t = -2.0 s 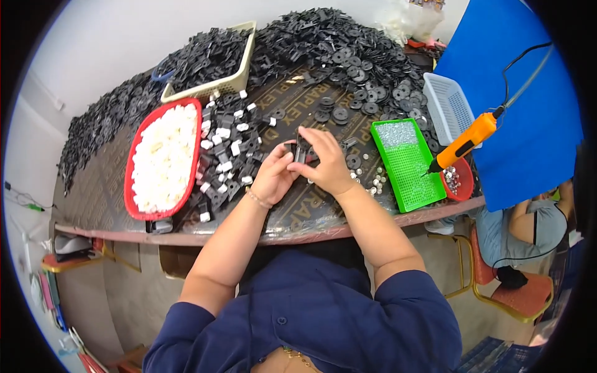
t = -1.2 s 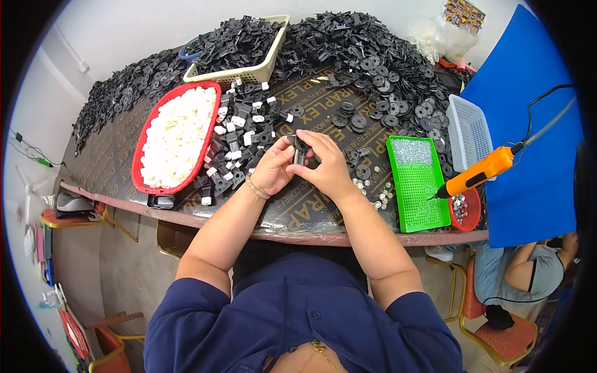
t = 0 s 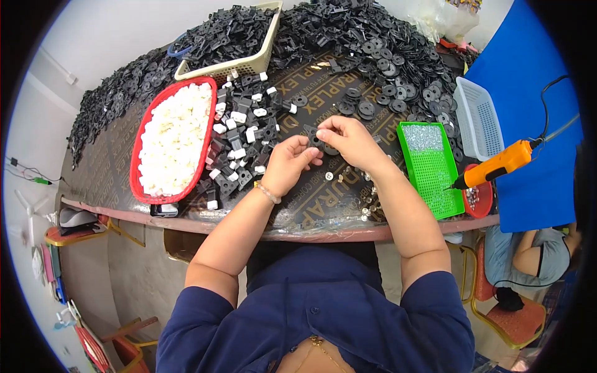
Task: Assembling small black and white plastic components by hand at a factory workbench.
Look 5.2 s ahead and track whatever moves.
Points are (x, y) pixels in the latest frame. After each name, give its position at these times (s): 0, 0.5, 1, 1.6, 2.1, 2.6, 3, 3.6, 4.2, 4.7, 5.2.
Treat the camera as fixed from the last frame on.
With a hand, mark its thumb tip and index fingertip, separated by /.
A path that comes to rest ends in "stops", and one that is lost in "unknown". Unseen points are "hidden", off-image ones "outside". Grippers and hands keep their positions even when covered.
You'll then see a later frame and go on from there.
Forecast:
black plastic bracket: (314, 140) (312, 128) (325, 144) (316, 129) (308, 115) (303, 111) (301, 112) (318, 99) hidden hidden hidden
left hand: (317, 151)/(315, 144) (321, 136)/(317, 119) (328, 146)/(331, 135) (334, 148)/(336, 131) (303, 114)/(298, 104) (296, 111)/(290, 106) (295, 111)/(288, 107) (300, 110)/(320, 112) (309, 122)/(326, 122) (315, 123)/(330, 123) (288, 104)/(295, 98)
right hand: (319, 136)/(320, 135) (289, 74)/(299, 74) (237, 52)/(238, 49) (211, 113)/(208, 108) (331, 88)/(327, 82) (324, 112)/(324, 108) (321, 113)/(321, 110) (308, 122)/(309, 92) (204, 85)/(204, 74) (227, 52)/(229, 51) (282, 54)/(285, 48)

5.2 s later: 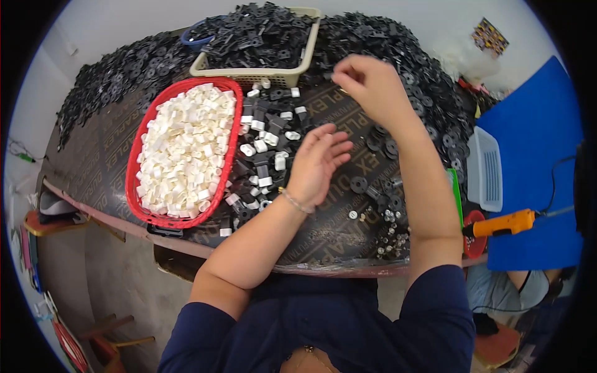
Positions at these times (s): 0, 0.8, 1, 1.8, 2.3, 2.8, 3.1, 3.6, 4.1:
black plastic bracket: hidden (346, 152) (341, 147) (348, 161) (356, 163) (353, 156) (355, 153) (346, 148) (337, 142)
black plastic plate: hidden (383, 141) (372, 148) (357, 154) (363, 156) (361, 155) (361, 149) (347, 144) (333, 139)
left hand: (328, 135)/(333, 127) (357, 169)/(350, 144) (351, 161)/(343, 137) (344, 152)/(351, 147) (352, 157)/(363, 155) (351, 162)/(352, 156) (353, 160)/(354, 156) (326, 158)/(342, 156) (342, 145)/(334, 131)
right hand: (336, 79)/(338, 73) (392, 149)/(392, 135) (387, 153)/(381, 143) (361, 163)/(365, 140) (363, 162)/(366, 141) (369, 154)/(365, 147) (369, 150)/(366, 149) (213, 137)/(212, 130) (365, 120)/(360, 109)

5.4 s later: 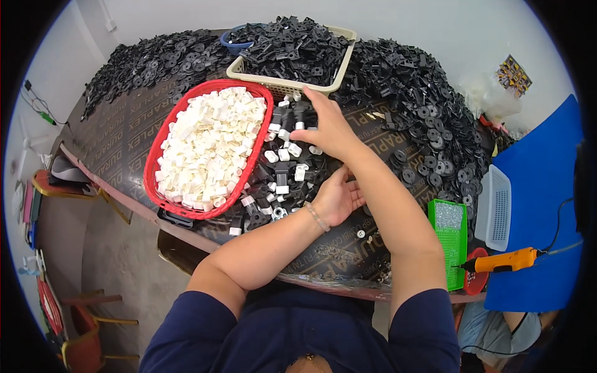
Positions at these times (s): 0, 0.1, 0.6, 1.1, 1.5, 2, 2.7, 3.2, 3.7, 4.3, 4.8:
black plastic bracket: hidden hidden hidden hidden (359, 175) (362, 180) (371, 186) (372, 183) hidden hidden (365, 167)
black plastic plate: hidden hidden hidden hidden (397, 193) (383, 181) (376, 180) (378, 178) hidden hidden (365, 164)
left hand: (345, 161)/(362, 169) (341, 159)/(357, 166) (337, 155)/(348, 154) (345, 163)/(346, 148) (367, 181)/(366, 163) (362, 177)/(370, 162) (364, 182)/(371, 172) (372, 194)/(380, 185) (364, 175)/(369, 173) (356, 173)/(356, 157) (357, 177)/(358, 161)
right hand: (295, 129)/(308, 92) (291, 115)/(298, 91) (392, 169)/(399, 155) (375, 137)/(372, 130) (390, 202)/(395, 188) (385, 187)/(384, 170) (375, 194)/(383, 171) (376, 189)/(381, 172) (372, 159)/(385, 144) (236, 152)/(238, 144) (393, 174)/(392, 160)

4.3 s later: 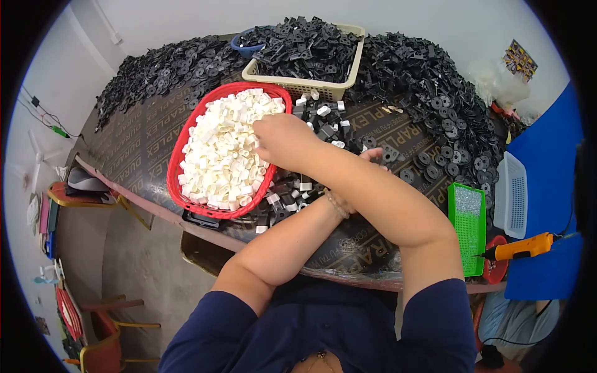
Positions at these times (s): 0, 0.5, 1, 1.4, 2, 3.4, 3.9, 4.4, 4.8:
black plastic bracket: hidden (391, 162) (377, 155) (371, 158) (396, 170) (374, 197) (375, 196) (386, 192) (385, 178)
black plastic plate: hidden (390, 160) (372, 151) (369, 156) (398, 166) hidden hidden hidden hidden
white plastic cap: hidden (417, 164) (404, 170) (392, 173) (390, 186) (368, 215) (372, 214) (381, 210) (381, 200)
black plastic disc: hidden hidden hidden hidden hidden (455, 173) (433, 165) (435, 183) (437, 186)
left hand: (382, 168)/(380, 153) (383, 172)/(383, 156) (382, 164)/(374, 145) (384, 168)/(370, 146) (393, 173)/(397, 157) (373, 207)/(374, 189) (375, 205)/(375, 187) (383, 204)/(387, 188) (392, 188)/(391, 172)
right hand: (265, 149)/(266, 141) (417, 168)/(416, 155) (402, 175)/(402, 160) (390, 176)/(391, 169) (385, 194)/(398, 158) (482, 209)/(491, 194) (437, 170)/(440, 160) (435, 186)/(437, 181) (400, 230)/(402, 227)

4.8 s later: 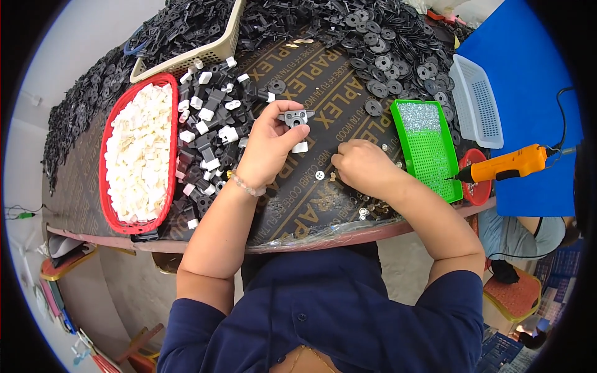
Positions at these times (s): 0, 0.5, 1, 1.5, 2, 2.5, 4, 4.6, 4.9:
black plastic bracket: (296, 120) (308, 128) (307, 132) (294, 131) (296, 131) (290, 118) (289, 116) (290, 122) (310, 84)
white plastic cap: (299, 147) (308, 154) (310, 157) (307, 144) (311, 146) (303, 138) (299, 136) (302, 139) (318, 98)
small metal washer: hidden hidden (313, 129) (307, 123) (303, 118) (298, 113) (298, 112) hidden hidden
round white button-like piece: (320, 175) (320, 175) (320, 175) (302, 195) hidden hidden hidden hidden hidden
black plastic disc: (374, 108) (374, 108) (374, 108) (374, 108) (374, 108) (374, 108) (301, 109) (296, 117) (313, 79)
left hand: (307, 129)/(302, 111) (315, 141)/(312, 117) (318, 142)/(319, 122) (306, 116)/(309, 113) (309, 116)/(314, 114) (289, 106)/(299, 104) (284, 112)/(296, 102) (287, 113)/(298, 100) (287, 111)/(290, 100)
right hand: (343, 171)/(343, 167) (346, 158)/(344, 154) (331, 137)/(330, 133) (308, 192)/(303, 189) outside (377, 104)/(379, 93) (318, 125)/(305, 91) (313, 128)/(293, 103) (328, 88)/(316, 68)

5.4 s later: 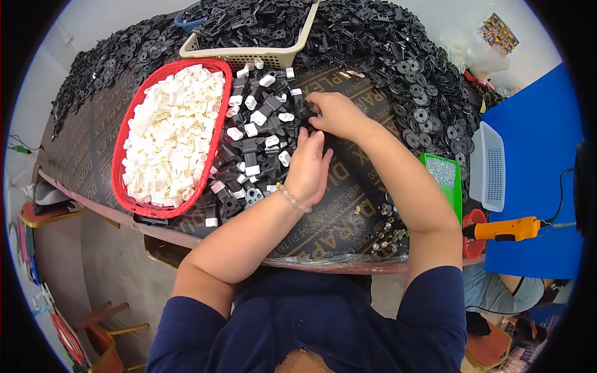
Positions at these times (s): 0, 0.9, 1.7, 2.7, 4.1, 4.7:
black bracket with white cap: hidden hidden (370, 166) (362, 178) (345, 157) (347, 155)
small metal washer: hidden hidden hidden (374, 176) (347, 151) (348, 149)
left hand: (324, 134)/(312, 124) (311, 131)/(315, 128) (365, 183)/(368, 135) (361, 179)/(371, 159) (336, 145)/(351, 140) (339, 142)/(348, 139)
right hand: (311, 123)/(310, 104) (326, 120)/(308, 97) (381, 182)/(374, 182) (379, 179)/(380, 177) (395, 167)/(391, 160) (388, 174)/(382, 147)

